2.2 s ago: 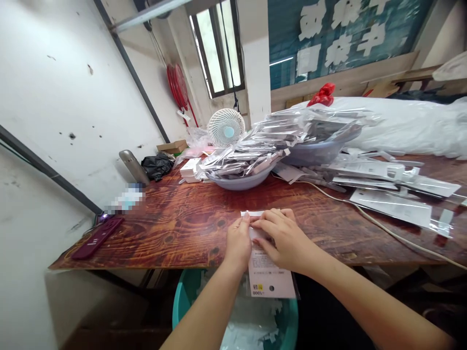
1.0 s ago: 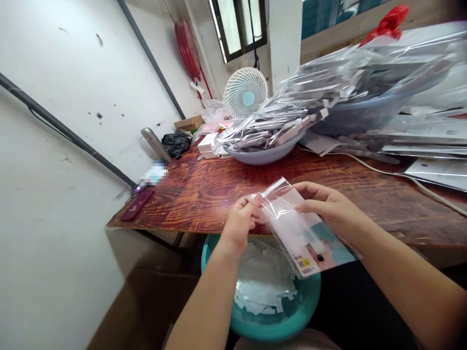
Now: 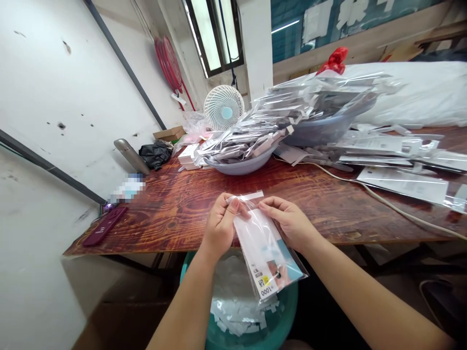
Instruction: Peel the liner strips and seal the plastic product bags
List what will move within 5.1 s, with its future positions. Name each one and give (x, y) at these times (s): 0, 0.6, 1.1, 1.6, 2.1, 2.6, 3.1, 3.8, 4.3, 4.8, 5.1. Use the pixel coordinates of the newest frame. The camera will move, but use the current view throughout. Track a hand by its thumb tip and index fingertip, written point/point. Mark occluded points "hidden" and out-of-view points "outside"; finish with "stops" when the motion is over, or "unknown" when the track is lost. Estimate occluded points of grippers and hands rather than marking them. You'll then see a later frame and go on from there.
clear plastic bag with printed card: (264, 248) (260, 247) (261, 224) (252, 224) (260, 253) (257, 249) (259, 250) (255, 250) (252, 243) stops
white liner strip: (250, 196) (246, 199) (243, 180) (258, 223) (276, 277) (271, 288) (269, 275) (263, 267) (258, 260) stops
left hand: (237, 199)/(242, 210) (234, 198)/(238, 206) (236, 194)/(232, 197) (232, 226)/(231, 229) (251, 284)/(249, 289) (252, 280)/(253, 276) (250, 282)/(248, 282) (248, 272)/(245, 287) (248, 271)/(240, 283) (248, 274)/(238, 282) (254, 275)/(260, 273)
right hand: (260, 206)/(261, 209) (254, 207)/(256, 210) (255, 186)/(259, 190) (274, 221)/(271, 217) (290, 266)/(289, 264) (284, 271)/(281, 270) (285, 268)/(287, 265) (280, 264)/(283, 263) (274, 260)/(286, 267) stops

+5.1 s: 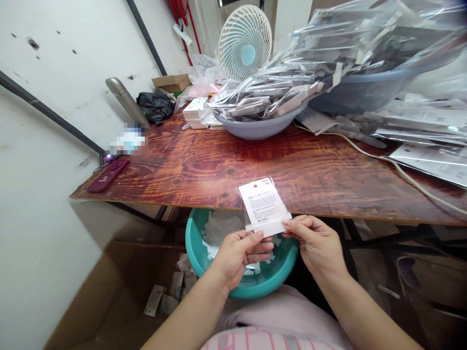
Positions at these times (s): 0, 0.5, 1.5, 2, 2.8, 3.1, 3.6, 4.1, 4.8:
clear plastic bag with printed card: (264, 206) (266, 204) (267, 146) (264, 149) (265, 148) (255, 147) (261, 146) (255, 147) (253, 148)
white liner strip: (269, 222) (269, 221) hidden hidden hidden (316, 180) hidden hidden hidden
left hand: (263, 233)/(267, 232) (262, 229)/(264, 233) (255, 178)/(261, 177) (253, 182)/(259, 189) (255, 180)/(261, 187) (254, 174)/(257, 176) (254, 174)/(256, 176) (253, 173)/(253, 176) (252, 170)/(251, 171)
right hand: (286, 223)/(297, 230) (290, 223)/(300, 227) (260, 176)/(256, 171) (258, 180)/(257, 183) (267, 179)/(267, 183) (335, 186)/(346, 187) (265, 240)/(258, 244) (283, 174)/(289, 164) (272, 163)/(280, 165)

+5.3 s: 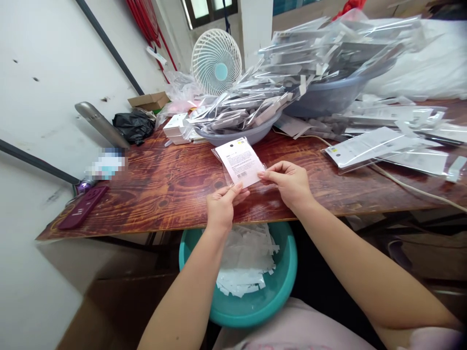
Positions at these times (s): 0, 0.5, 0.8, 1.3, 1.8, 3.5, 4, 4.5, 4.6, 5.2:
clear plastic bag with printed card: (240, 163) (237, 167) (239, 167) (236, 178) (246, 175) (73, 262) hidden hidden hidden hidden
clear plastic bag with printed card: (365, 147) (365, 147) (365, 147) (365, 147) (365, 147) hidden (364, 143) (380, 131) (327, 157) (250, 203)
white liner strip: hidden hidden hidden hidden hidden hidden hidden hidden (354, 99) (249, 158)
left hand: (243, 184)/(243, 186) (239, 190)/(239, 189) (243, 195)/(244, 195) (249, 196)/(246, 185) (235, 193)/(237, 188) (28, 296)/(30, 294) unknown
right hand: (259, 172)/(267, 174) (259, 178)/(276, 178) (250, 178)/(254, 176) (256, 188)/(261, 196) (268, 184)/(266, 190) unknown

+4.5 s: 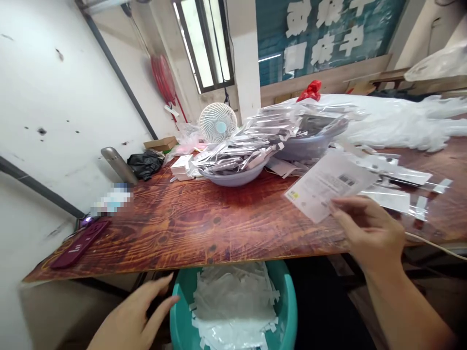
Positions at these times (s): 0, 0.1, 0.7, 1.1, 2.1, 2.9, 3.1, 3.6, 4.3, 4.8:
clear plastic bag with printed card: (328, 185) (296, 203) (244, 237) (249, 231) (239, 217) (246, 221) (243, 226) (249, 217) (251, 210) (251, 212)
white liner strip: hidden (309, 162) (242, 199) (231, 205) hidden (236, 193) (235, 197) (249, 190) (263, 181) (265, 183)
left hand: (178, 307)/(175, 284) (202, 267)/(200, 248) (234, 213)/(240, 220) (230, 202)/(235, 208) (224, 192)/(238, 190) (228, 197)/(226, 203) (225, 198)/(225, 205) (217, 202)/(229, 208) (228, 220)/(226, 219) (229, 218)/(224, 217)
right hand: (330, 207)/(334, 200) (306, 227)/(306, 222) (246, 242)/(239, 214) (241, 232)/(232, 211) (247, 225)/(234, 208) (243, 203)/(248, 201) (242, 203)/(246, 203) (252, 195)/(255, 198) (265, 189)/(267, 194) (267, 193)/(268, 195)

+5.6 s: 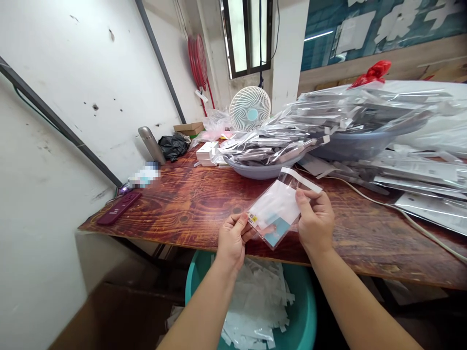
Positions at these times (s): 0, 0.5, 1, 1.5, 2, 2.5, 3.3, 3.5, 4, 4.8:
clear plastic bag with printed card: (277, 210) (279, 212) (271, 208) (273, 217) (269, 226) (266, 223) (286, 254) (287, 257) (284, 257) (279, 261)
white liner strip: (301, 180) (303, 182) (293, 180) (284, 184) (271, 189) (270, 187) (290, 281) (295, 280) (291, 279) (288, 281)
left hand: (249, 213)/(244, 217) (245, 214)/(242, 218) (241, 213)/(241, 211) (251, 202)/(262, 214) (257, 192)/(258, 194) (255, 188)/(256, 191) (263, 281)/(264, 279) (274, 288)/(274, 290) (280, 287)/(263, 296) (279, 291)/(282, 309)
right hand: (299, 193)/(300, 196) (299, 194)/(301, 196) (291, 193)/(293, 196) (287, 196)/(285, 197) (278, 200)/(276, 204) (279, 198)/(279, 199) (310, 292)/(315, 289) (315, 290)/(319, 292) (310, 286)/(318, 290) (303, 285)/(312, 288)

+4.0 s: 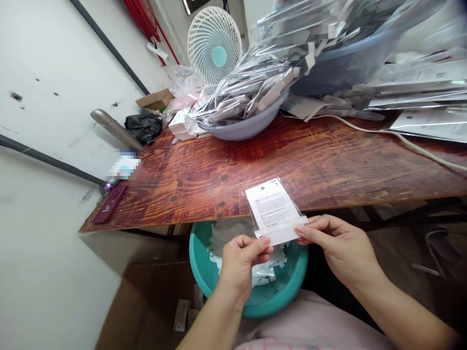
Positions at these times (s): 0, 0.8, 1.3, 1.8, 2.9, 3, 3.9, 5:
clear plastic bag with printed card: (274, 210) (270, 214) (265, 185) (259, 156) (245, 157) (246, 158) (257, 150) (247, 155)
white liner strip: (282, 227) (279, 230) (278, 203) (268, 167) hidden hidden hidden hidden
left hand: (271, 237)/(257, 248) (271, 241)/(276, 253) (269, 216)/(270, 225) (266, 178)/(264, 185) (256, 189)/(266, 194) (256, 189)/(266, 194) (263, 185)/(268, 190) (252, 178)/(253, 182)
right hand: (300, 230)/(308, 231) (294, 230)/(302, 231) (295, 201)/(304, 202) (276, 166)/(292, 159) (265, 185)/(263, 187) (266, 185)/(264, 188) (266, 177)/(269, 177) (289, 162)/(292, 146)

